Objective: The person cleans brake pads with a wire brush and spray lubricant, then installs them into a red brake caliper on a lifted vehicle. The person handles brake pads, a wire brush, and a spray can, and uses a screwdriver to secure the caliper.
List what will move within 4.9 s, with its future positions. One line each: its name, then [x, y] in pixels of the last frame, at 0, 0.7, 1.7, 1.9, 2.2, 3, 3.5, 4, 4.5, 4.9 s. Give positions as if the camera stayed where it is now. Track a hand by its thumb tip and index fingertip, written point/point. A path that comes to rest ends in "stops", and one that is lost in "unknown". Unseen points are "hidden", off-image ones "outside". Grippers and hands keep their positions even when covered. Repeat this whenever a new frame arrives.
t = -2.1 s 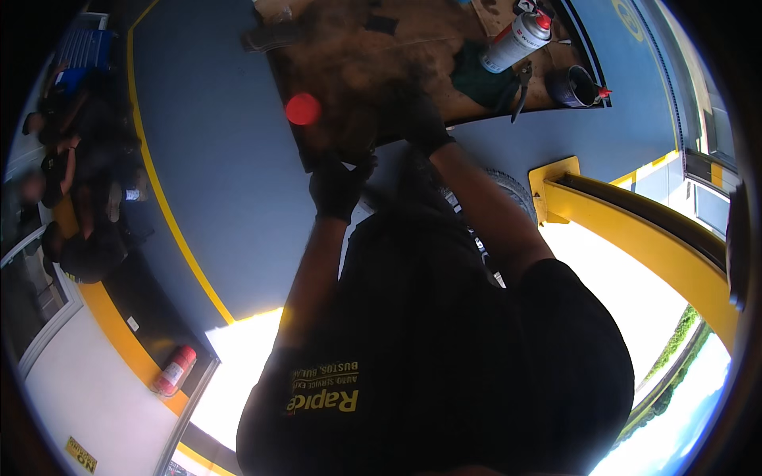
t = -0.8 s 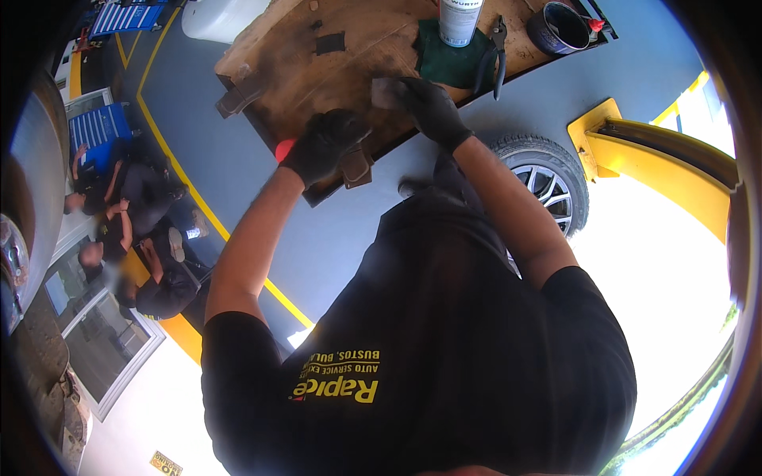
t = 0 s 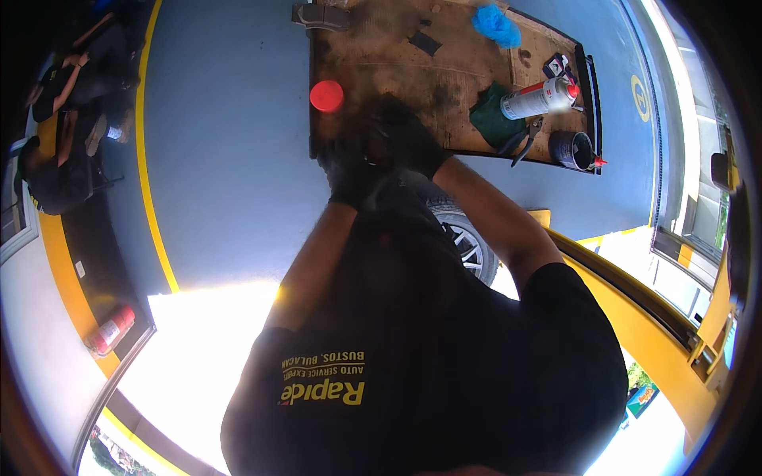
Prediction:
dark sandpaper piece: [379, 117] hidden hidden hidden hidden hidden hidden [412, 111] hidden hidden
left hand: [387, 155]/[363, 141] [388, 159]/[361, 128] [386, 159]/[360, 132] [386, 161]/[360, 141] [385, 161]/[359, 148] [389, 164]/[359, 139] stops
right hand: [378, 134]/[370, 121] [380, 127]/[373, 112] [374, 137]/[367, 119] [387, 139]/[381, 121] [390, 147]/[384, 132] [381, 141]/[373, 122] [388, 147]/[381, 131] [399, 111]/[394, 93] [381, 147]/[372, 124] [373, 129]/[363, 109]

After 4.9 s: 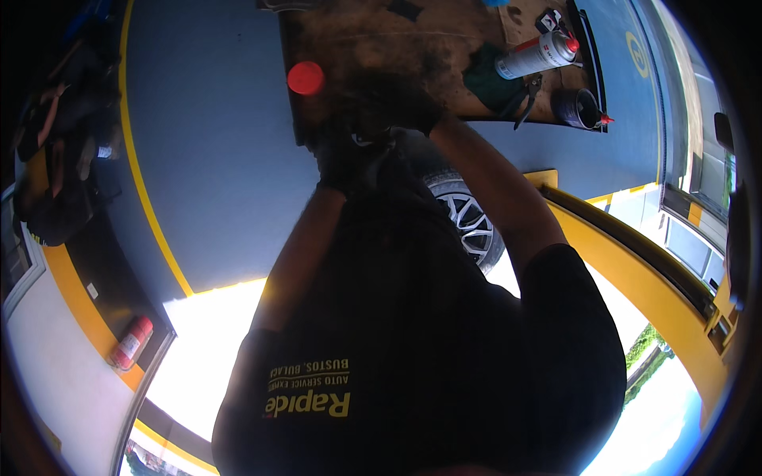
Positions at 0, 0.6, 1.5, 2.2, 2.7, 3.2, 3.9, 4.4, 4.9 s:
brown brake pad: [369, 124] [367, 121] [363, 115] [370, 109] [357, 107] [372, 98] [351, 54] [336, 45] [345, 57]
dark sandpaper piece: hidden hidden [378, 89] [446, 70] [398, 103] [406, 92] [403, 51] [421, 67] [397, 37]
left hand: [387, 143]/[355, 117] [387, 145]/[354, 116] [383, 144]/[351, 121] [377, 141]/[358, 115] [359, 128]/[341, 105] [371, 95]/[359, 75] [348, 52]/[342, 41] [332, 44]/[328, 35] [347, 51]/[337, 45]
right hand: [362, 105]/[348, 86] [378, 112]/[371, 93] [364, 105]/[359, 87] [459, 76]/[455, 60] [388, 92]/[385, 84] [397, 85]/[391, 78] [382, 51]/[394, 27] [394, 84]/[420, 61] [374, 44]/[391, 28]

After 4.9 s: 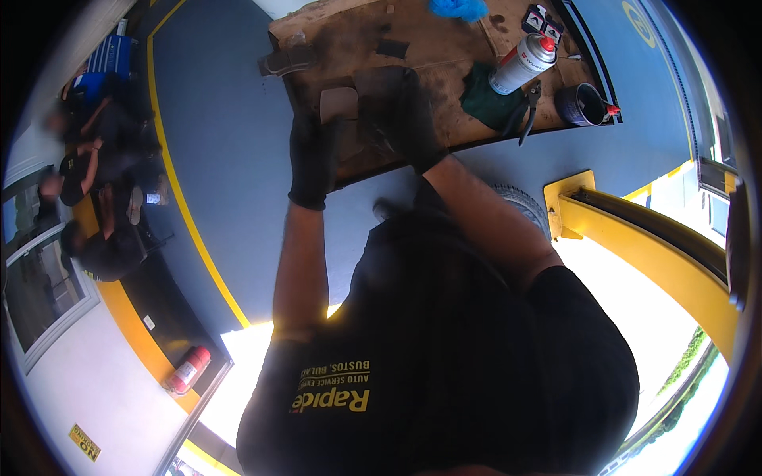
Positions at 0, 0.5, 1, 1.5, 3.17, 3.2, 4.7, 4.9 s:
brown brake pad: [339, 117] [342, 118] [342, 144] [350, 156] [341, 124] [340, 122] [346, 154] [341, 156]
dark sandpaper piece: [377, 88] [375, 87] [386, 99] [362, 104] [379, 102] [377, 99] [377, 118] [372, 112]
left hand: [339, 112]/[330, 106] [340, 115]/[335, 107] [339, 141]/[333, 125] [348, 149]/[340, 133] [331, 119]/[318, 95] [331, 120]/[319, 95] [348, 144]/[345, 119] [343, 148]/[340, 119]
right hand: [359, 100]/[371, 81] [362, 118]/[363, 106] [382, 113]/[386, 98] [361, 117]/[366, 87] [371, 116]/[379, 90] [370, 117]/[378, 89] [362, 132]/[349, 108] [357, 126]/[345, 105]

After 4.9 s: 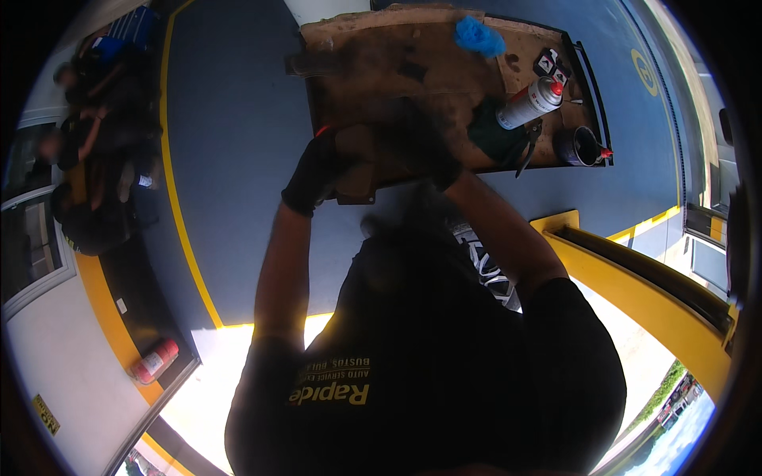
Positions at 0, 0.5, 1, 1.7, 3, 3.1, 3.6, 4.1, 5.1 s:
brown brake pad: [355, 163] [352, 183] [350, 174] [358, 146] [330, 128] [333, 128] [341, 124] [358, 141] [367, 156]
dark sandpaper piece: [391, 126] [366, 128] [376, 127] [406, 136] [404, 156] [406, 130] [384, 118] [421, 100] [437, 153]
left hand: [358, 156]/[358, 128] [357, 183]/[362, 149] [358, 174]/[366, 146] [337, 141]/[348, 126] [316, 138]/[312, 117] [318, 138]/[314, 120] [334, 133]/[325, 122] [347, 144]/[334, 123] [357, 168]/[352, 153]
right hand: [374, 138]/[367, 116] [372, 143]/[366, 118] [386, 139]/[384, 116] [393, 134]/[390, 120] [393, 146]/[398, 135] [392, 137]/[395, 128] [371, 118]/[384, 113] [420, 78]/[422, 75] [434, 138]/[437, 131]

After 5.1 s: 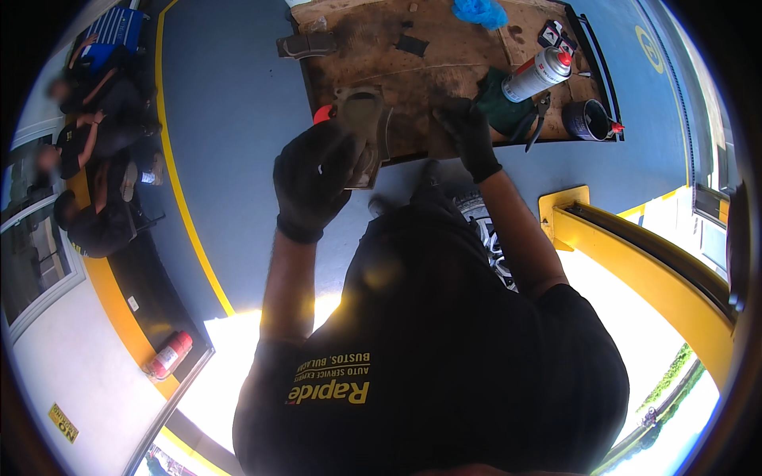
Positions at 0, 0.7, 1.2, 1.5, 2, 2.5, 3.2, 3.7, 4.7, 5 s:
brown brake pad: [362, 133] [319, 77] [313, 81] stops
brown brake pad: [306, 45] [306, 45] [314, 43] [306, 41] [399, 89] [399, 123] [397, 167] [379, 164] hidden hidden
dark sandpaper piece: [442, 129] [435, 150] [439, 151] [432, 151] [445, 132] [433, 149] [402, 128] [394, 137] hidden hidden
left hand: [356, 148]/[349, 132] [312, 75]/[305, 79] [289, 49]/[290, 56] [290, 49]/[285, 46] [355, 86]/[354, 73] [377, 114]/[379, 101] [399, 161]/[395, 138] [404, 181]/[395, 157] [411, 174]/[381, 150] [412, 177]/[387, 151]
right hand: [437, 114]/[440, 106] [430, 138]/[432, 132] [435, 137]/[434, 130] [428, 137]/[430, 134] [441, 118]/[447, 110] [424, 133]/[431, 124] [398, 132]/[404, 124] [388, 150]/[389, 139] [391, 154]/[387, 149] [390, 152]/[384, 145]

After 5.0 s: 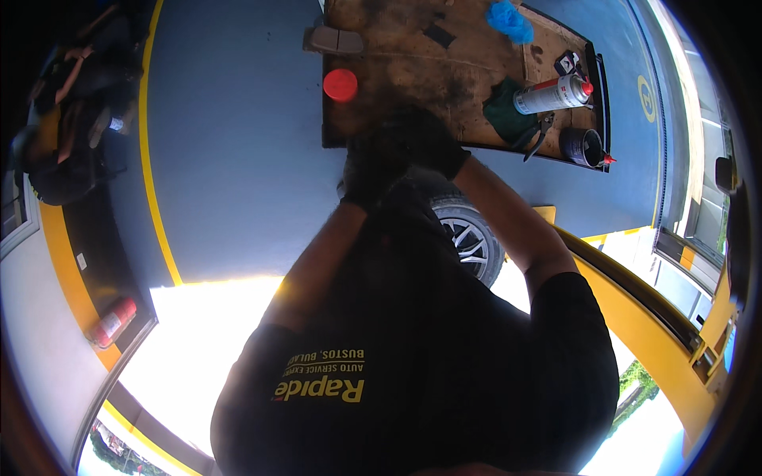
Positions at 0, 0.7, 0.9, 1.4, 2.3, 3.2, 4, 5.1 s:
left hand: [409, 161]/[391, 129] [407, 158]/[384, 131] [404, 159]/[382, 125] [406, 151]/[395, 122] [403, 157]/[388, 126] [404, 162]/[374, 127] stops
right hand: [393, 131]/[388, 122] [388, 134]/[385, 123] [393, 130]/[389, 119] [387, 131]/[381, 117] [395, 137]/[390, 121] [413, 123]/[409, 109] [410, 139]/[395, 120] [403, 149]/[395, 123]

